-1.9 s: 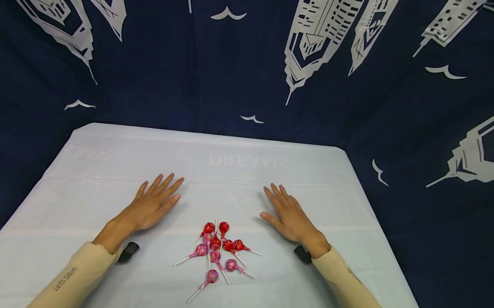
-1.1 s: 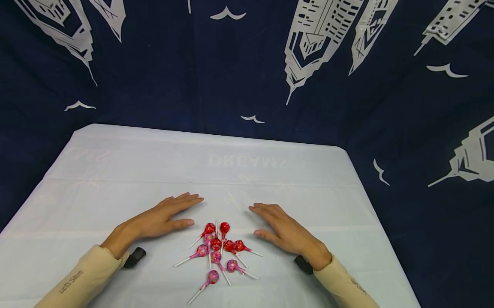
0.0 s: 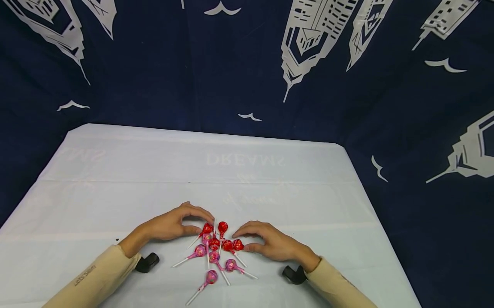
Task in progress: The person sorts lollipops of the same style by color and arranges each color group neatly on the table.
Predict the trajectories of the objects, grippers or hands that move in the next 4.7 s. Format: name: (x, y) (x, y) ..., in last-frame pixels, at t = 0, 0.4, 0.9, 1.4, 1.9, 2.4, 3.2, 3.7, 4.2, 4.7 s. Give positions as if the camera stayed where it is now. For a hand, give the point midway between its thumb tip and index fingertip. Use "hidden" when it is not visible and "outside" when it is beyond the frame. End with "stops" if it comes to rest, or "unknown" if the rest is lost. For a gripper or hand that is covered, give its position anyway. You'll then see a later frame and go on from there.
red lollipop: (207, 229) (207, 229) (207, 230) (207, 230) (208, 227) (205, 203) (189, 170) (185, 167) stops
left hand: (212, 229) (213, 230) (215, 230) (215, 230) (216, 226) (213, 202) (197, 167) stops

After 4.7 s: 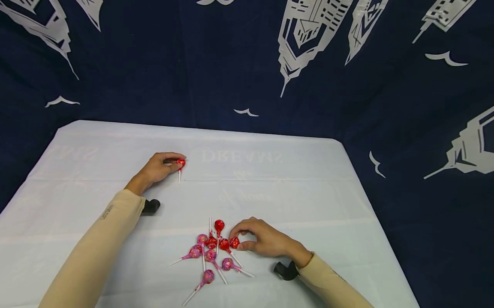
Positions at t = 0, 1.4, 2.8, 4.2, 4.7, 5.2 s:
left hand: (189, 163) (184, 163) (209, 237) (213, 239) stops

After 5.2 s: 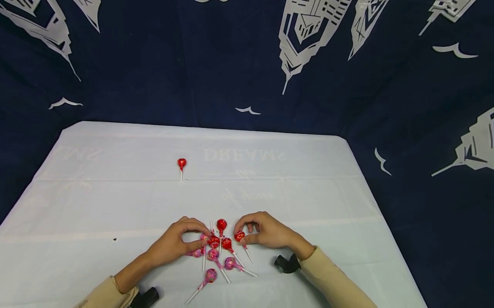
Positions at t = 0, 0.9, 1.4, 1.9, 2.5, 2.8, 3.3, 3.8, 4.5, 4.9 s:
red lollipop: (240, 238) (224, 200) (213, 179) (208, 165) (202, 163) stops
right hand: (242, 239) (226, 201) (216, 176) (211, 163) (206, 160) (204, 160) (204, 160) (204, 160) (206, 159) (209, 160)

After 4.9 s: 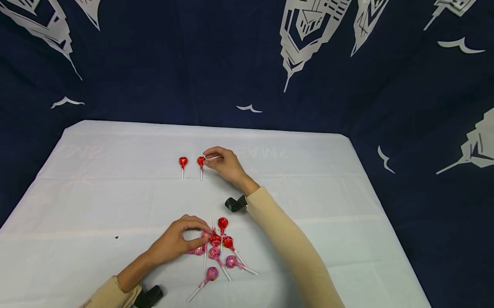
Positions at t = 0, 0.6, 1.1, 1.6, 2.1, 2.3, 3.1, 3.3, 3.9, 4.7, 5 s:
pink lollipop: (205, 237) (205, 237) (205, 238) (205, 238) (206, 238) (206, 237) (205, 231) (204, 228) (189, 204) (181, 194) (181, 195)
right hand: (210, 158) (219, 191) (232, 225) (232, 244) stops

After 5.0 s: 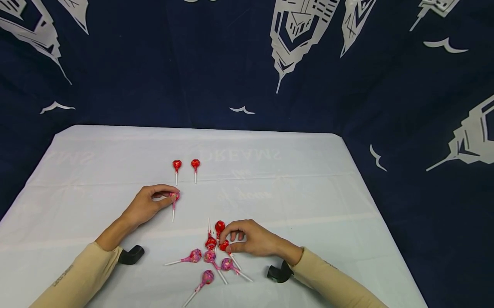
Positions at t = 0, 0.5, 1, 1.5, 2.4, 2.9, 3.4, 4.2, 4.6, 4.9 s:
red lollipop: (224, 246) (224, 246) (224, 246) (224, 246) (223, 246) (224, 246) (224, 246) (225, 245) (224, 231) (222, 218)
left hand: (183, 196) (184, 196) (184, 196) (184, 196) (200, 238) (203, 259) stops
right hand: (228, 247) (229, 247) (229, 247) (228, 247) (228, 247) (228, 247) (228, 247) (228, 246) (227, 230) (226, 218)

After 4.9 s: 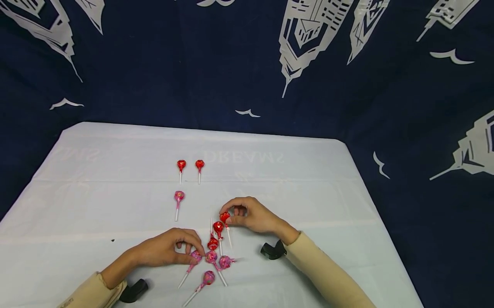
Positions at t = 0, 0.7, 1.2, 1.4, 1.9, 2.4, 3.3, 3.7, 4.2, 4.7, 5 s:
red lollipop: (225, 219) (225, 188) (222, 170) (220, 167) stops
right hand: (229, 219) (228, 187) (225, 168) (223, 165) (221, 163) (220, 163) (220, 161) (225, 162) (223, 176) (221, 214) (222, 225)

